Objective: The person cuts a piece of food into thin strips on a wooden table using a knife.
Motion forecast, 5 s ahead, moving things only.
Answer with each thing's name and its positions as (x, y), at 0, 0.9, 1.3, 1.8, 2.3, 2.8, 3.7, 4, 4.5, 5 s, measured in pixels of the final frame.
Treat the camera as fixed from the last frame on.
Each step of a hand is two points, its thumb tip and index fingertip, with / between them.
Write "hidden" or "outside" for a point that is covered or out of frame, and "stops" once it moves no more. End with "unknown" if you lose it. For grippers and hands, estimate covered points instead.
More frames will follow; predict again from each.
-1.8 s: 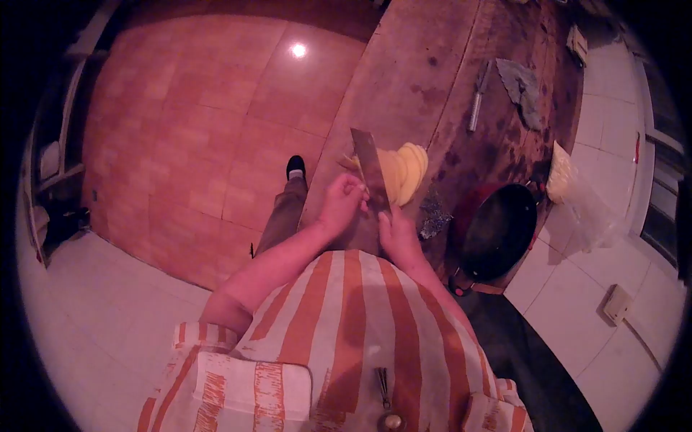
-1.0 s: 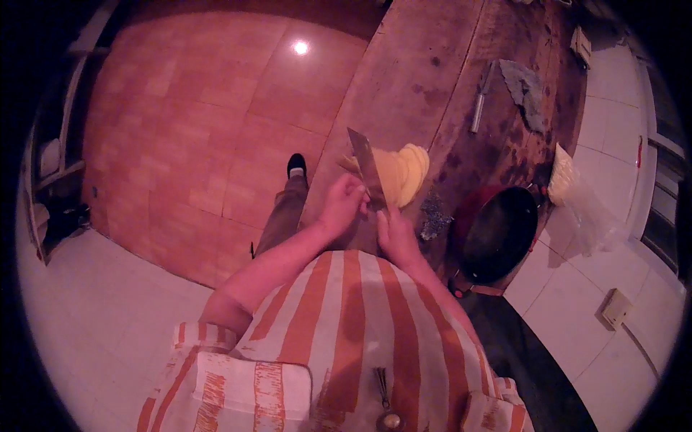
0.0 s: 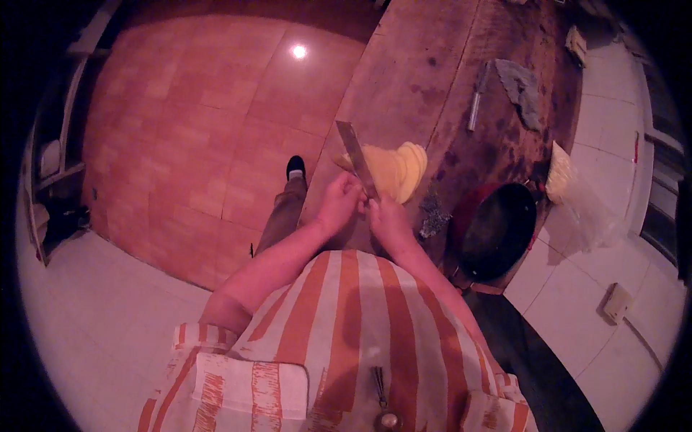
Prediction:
steel cleaver with dark handle: (358, 163) (364, 167) (360, 157) (404, 163) (416, 178) (422, 184) (416, 192) (428, 215) (426, 245) (408, 282)
pile of yellow potato slices: (391, 171) (391, 171) (391, 171) (375, 167) (378, 164) (388, 163) (383, 166) (394, 175) (393, 170) (393, 170)
left hand: (361, 187)/(361, 188) (359, 193)/(358, 193) (358, 194)/(357, 192) (363, 187)/(362, 184) (364, 181)/(361, 173) (385, 166)/(398, 176) (377, 169)/(385, 169) (365, 167)/(372, 168) (354, 166)/(370, 158) (437, 222)/(464, 223)
right hand: (374, 202)/(377, 202) (370, 208)/(373, 199) (370, 198)/(373, 191) (397, 205)/(395, 203) (405, 214)/(403, 218) (414, 220)/(407, 217) (403, 227)/(401, 224) (411, 245)/(408, 242) (410, 271)/(404, 272) (391, 311)/(393, 309)

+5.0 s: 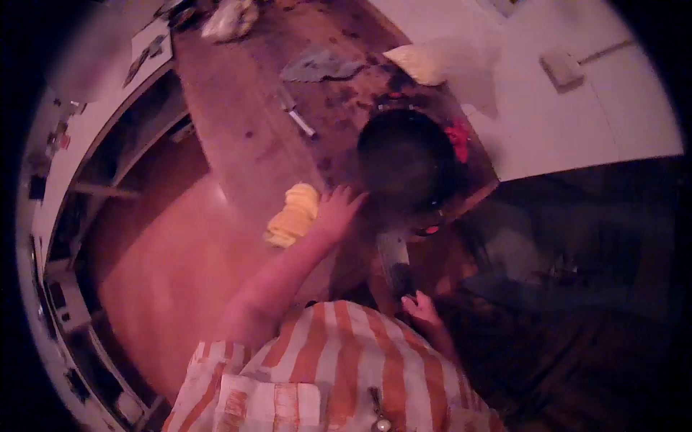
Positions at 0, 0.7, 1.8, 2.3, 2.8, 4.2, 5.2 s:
steel cleaver with dark handle: (397, 267) (452, 278) (415, 277) (388, 274) (369, 247) (349, 229) (347, 232)
pile of yellow potato slices: (294, 217) (294, 217) (307, 230) (303, 230) (298, 234) (296, 232) (295, 229)
steel wool scrubber: hidden (446, 235) (472, 150) stops
left hand: (355, 213)/(369, 193) (460, 236)/(464, 225) (325, 212)/(324, 190) (315, 216)/(310, 190) (310, 220)/(301, 194) (288, 283)/(291, 267) (279, 262)/(283, 249)
right hand: (405, 298)/(411, 295) (450, 306)/(448, 307) (424, 309)/(425, 310) (397, 305)/(398, 305) (372, 276)/(380, 274) (362, 258)/(365, 251) (355, 261)/(359, 258)

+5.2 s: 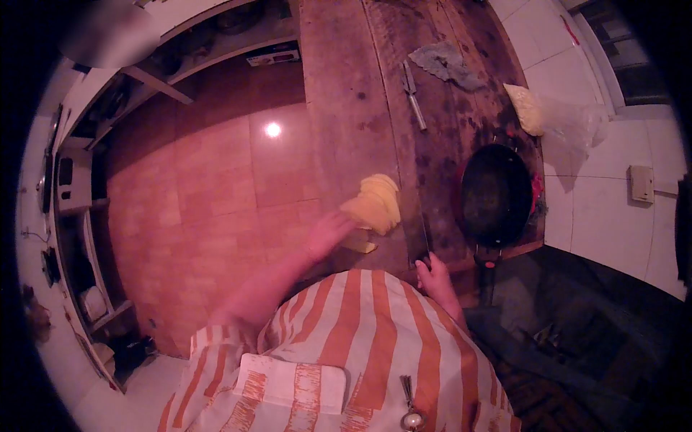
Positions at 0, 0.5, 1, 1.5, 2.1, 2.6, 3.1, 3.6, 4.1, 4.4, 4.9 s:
steel cleaver with dark handle: (422, 233) (420, 240) (415, 241) (414, 231) (406, 229) (410, 226) (422, 223) (408, 191) (384, 179) stops
left hand: (345, 234)/(355, 223) (350, 242)/(361, 228) (351, 246)/(357, 235) (345, 234)/(355, 224) (343, 250)/(348, 241) (343, 240)/(353, 231) (372, 233)/(383, 207) (386, 209)/(394, 188) (382, 208)/(386, 189) stops
right hand: (419, 263)/(421, 261) (418, 265)/(424, 266) (416, 265)/(419, 259) (416, 264)/(420, 263) (414, 263)/(418, 265) (415, 263)/(418, 263) (424, 252)/(428, 251) (417, 211)/(421, 211) (414, 210)/(415, 207) (414, 206)/(413, 203) (411, 206)/(411, 200)

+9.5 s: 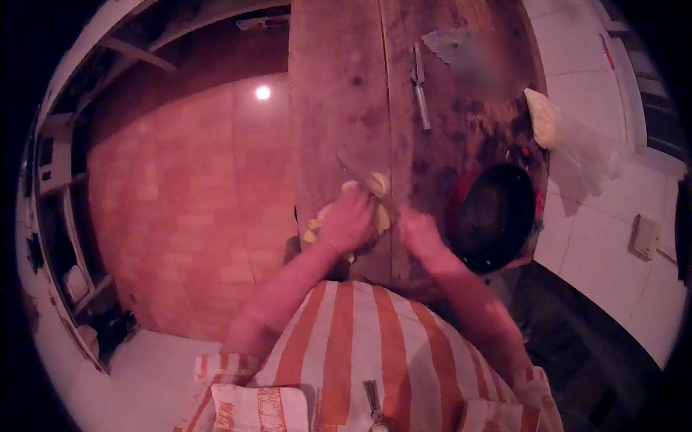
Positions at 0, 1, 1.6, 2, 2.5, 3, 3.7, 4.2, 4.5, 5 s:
steel cleaver with dark handle: (371, 185) (374, 183) (370, 192) (375, 184) (371, 193) (374, 196) (379, 190) (377, 201) (378, 197) (380, 204)
right hand: (403, 220)/(404, 213) (403, 215)/(404, 210) (409, 228)/(408, 221) (401, 216)/(404, 211) (409, 228)/(408, 223) (411, 229)/(412, 223) (407, 220)/(406, 215) (413, 234)/(411, 227) (403, 224)/(403, 216) (415, 237)/(415, 231)

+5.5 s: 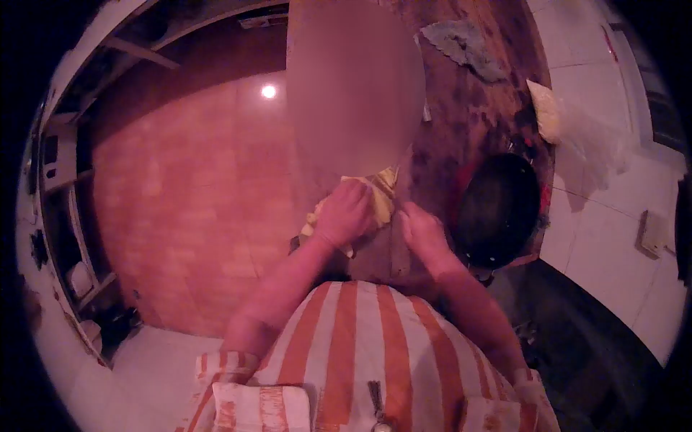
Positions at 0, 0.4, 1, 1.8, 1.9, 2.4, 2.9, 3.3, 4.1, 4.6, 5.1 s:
right hand: (407, 216)/(407, 212) (414, 232)/(413, 225) (403, 214)/(403, 208) (404, 217)/(404, 210) (409, 223)/(409, 218) (410, 229)/(411, 224) (398, 216)/(397, 210) (403, 222)/(404, 215) (397, 215)/(397, 209) (404, 221)/(405, 217) (412, 233)/(411, 227)

